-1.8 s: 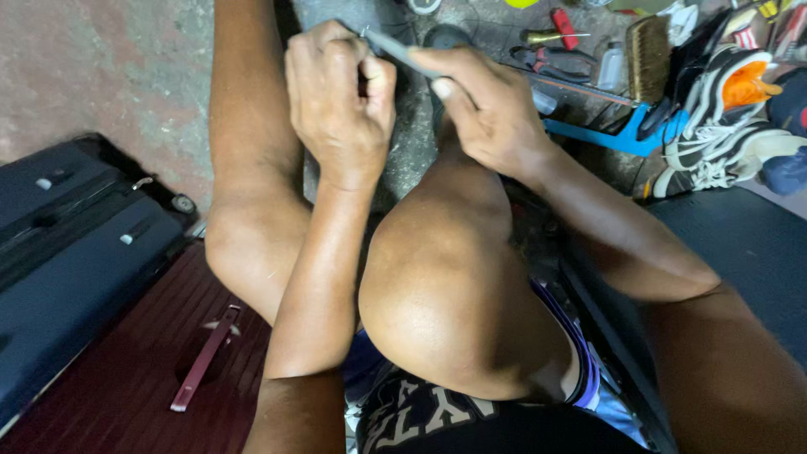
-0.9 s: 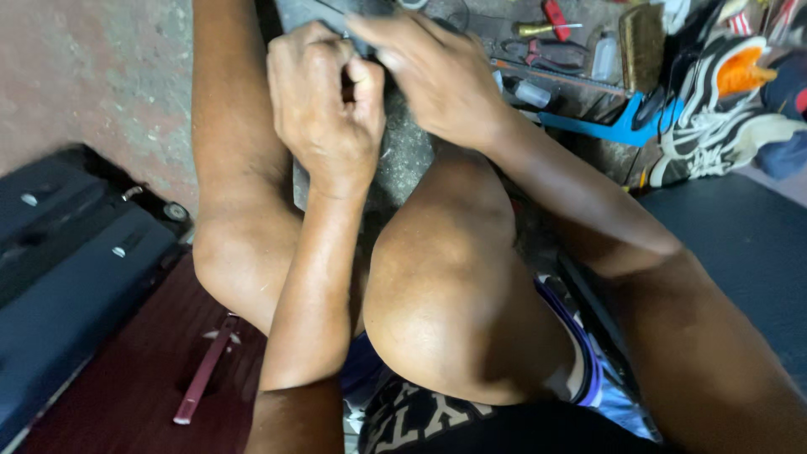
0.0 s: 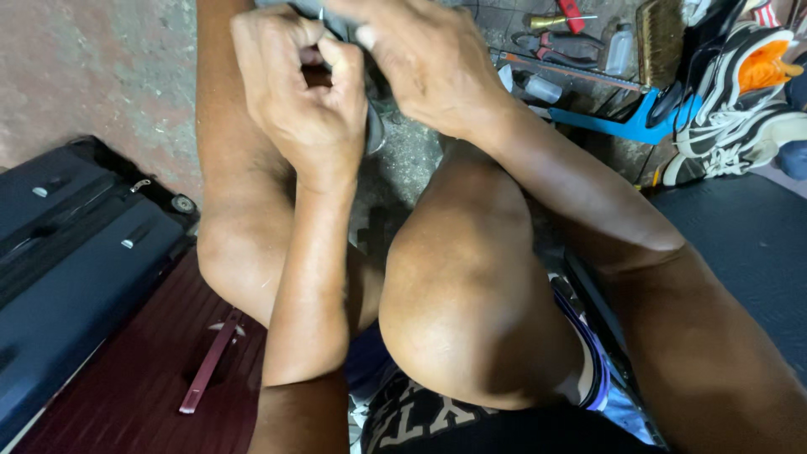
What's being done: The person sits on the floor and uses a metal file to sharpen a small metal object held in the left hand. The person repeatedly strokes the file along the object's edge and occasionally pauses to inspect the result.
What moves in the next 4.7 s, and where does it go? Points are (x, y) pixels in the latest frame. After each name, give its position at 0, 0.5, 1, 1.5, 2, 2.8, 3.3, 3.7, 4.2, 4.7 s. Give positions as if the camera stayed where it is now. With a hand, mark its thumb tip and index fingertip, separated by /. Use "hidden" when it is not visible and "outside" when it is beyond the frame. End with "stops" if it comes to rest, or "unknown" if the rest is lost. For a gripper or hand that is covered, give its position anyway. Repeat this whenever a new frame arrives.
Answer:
gray metal file: (335, 18) (388, 24) (353, 22) (374, 39) outside outside outside outside outside (332, 0)
small metal awl with dark handle: (319, 25) (332, 25) (342, 39) (342, 44) (324, 34) (332, 30) (317, 24) (316, 28) (319, 22) (328, 24)
left hand: (331, 41)/(321, 40) (339, 40)/(335, 37) (350, 42)/(339, 36) (352, 41)/(340, 43) (336, 40)/(329, 43) (342, 40)/(321, 18) (330, 21)/(301, 6) (327, 18)/(300, 16) (330, 23)/(307, 32) (343, 22)/(320, 23)
right hand: (377, 41)/(341, 4) (419, 60)/(402, 24) (399, 64)/(357, 14) (407, 50)/(360, 8) (371, 19)/(371, 5) (352, 16)/(350, 6) (346, 14)/(351, 11) (349, 16)/(352, 10) (391, 17)/outside (378, 23)/outside

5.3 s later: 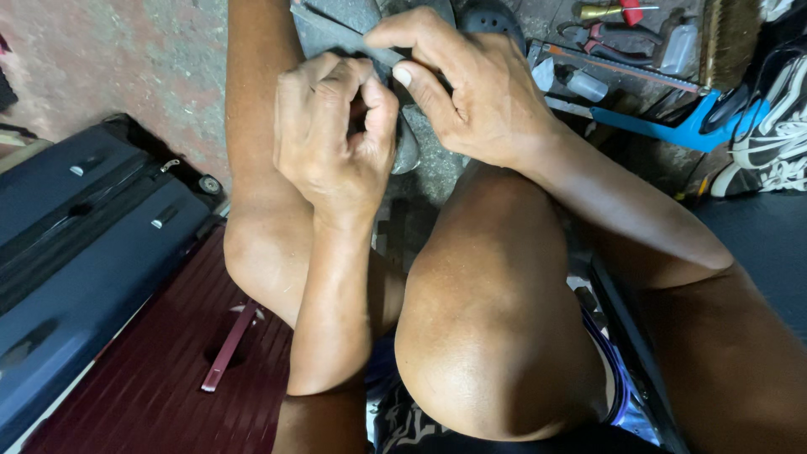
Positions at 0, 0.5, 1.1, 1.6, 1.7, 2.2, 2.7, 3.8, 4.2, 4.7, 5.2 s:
gray metal file: (363, 44) (364, 45) (406, 62) (433, 32) (422, 36) (406, 51) (406, 61) (400, 71) (526, 79) (729, 93) (462, 347)
small metal awl with dark handle: (366, 68) (371, 76) (380, 75) (367, 59) (369, 52) (364, 53) (370, 62) (367, 74) (361, 76) (301, 155) (331, 385)
left hand: (367, 67)/(359, 61) (368, 73)/(367, 69) (386, 77)/(376, 72) (370, 66)/(364, 63) (366, 66)/(360, 63) (364, 51)/(358, 55) (368, 55)/(361, 52) (366, 65)/(358, 63) (360, 74)/(352, 81) (314, 157)/(284, 170) (349, 376)/(276, 381)
right hand: (407, 68)/(391, 40) (422, 83)/(406, 62) (442, 89)/(412, 62) (466, 54)/(463, 19) (461, 83)/(448, 40) (453, 102)/(423, 58) (439, 104)/(409, 61) (429, 96)/(398, 56) outside (713, 127)/(686, 111) (469, 396)/(458, 347)

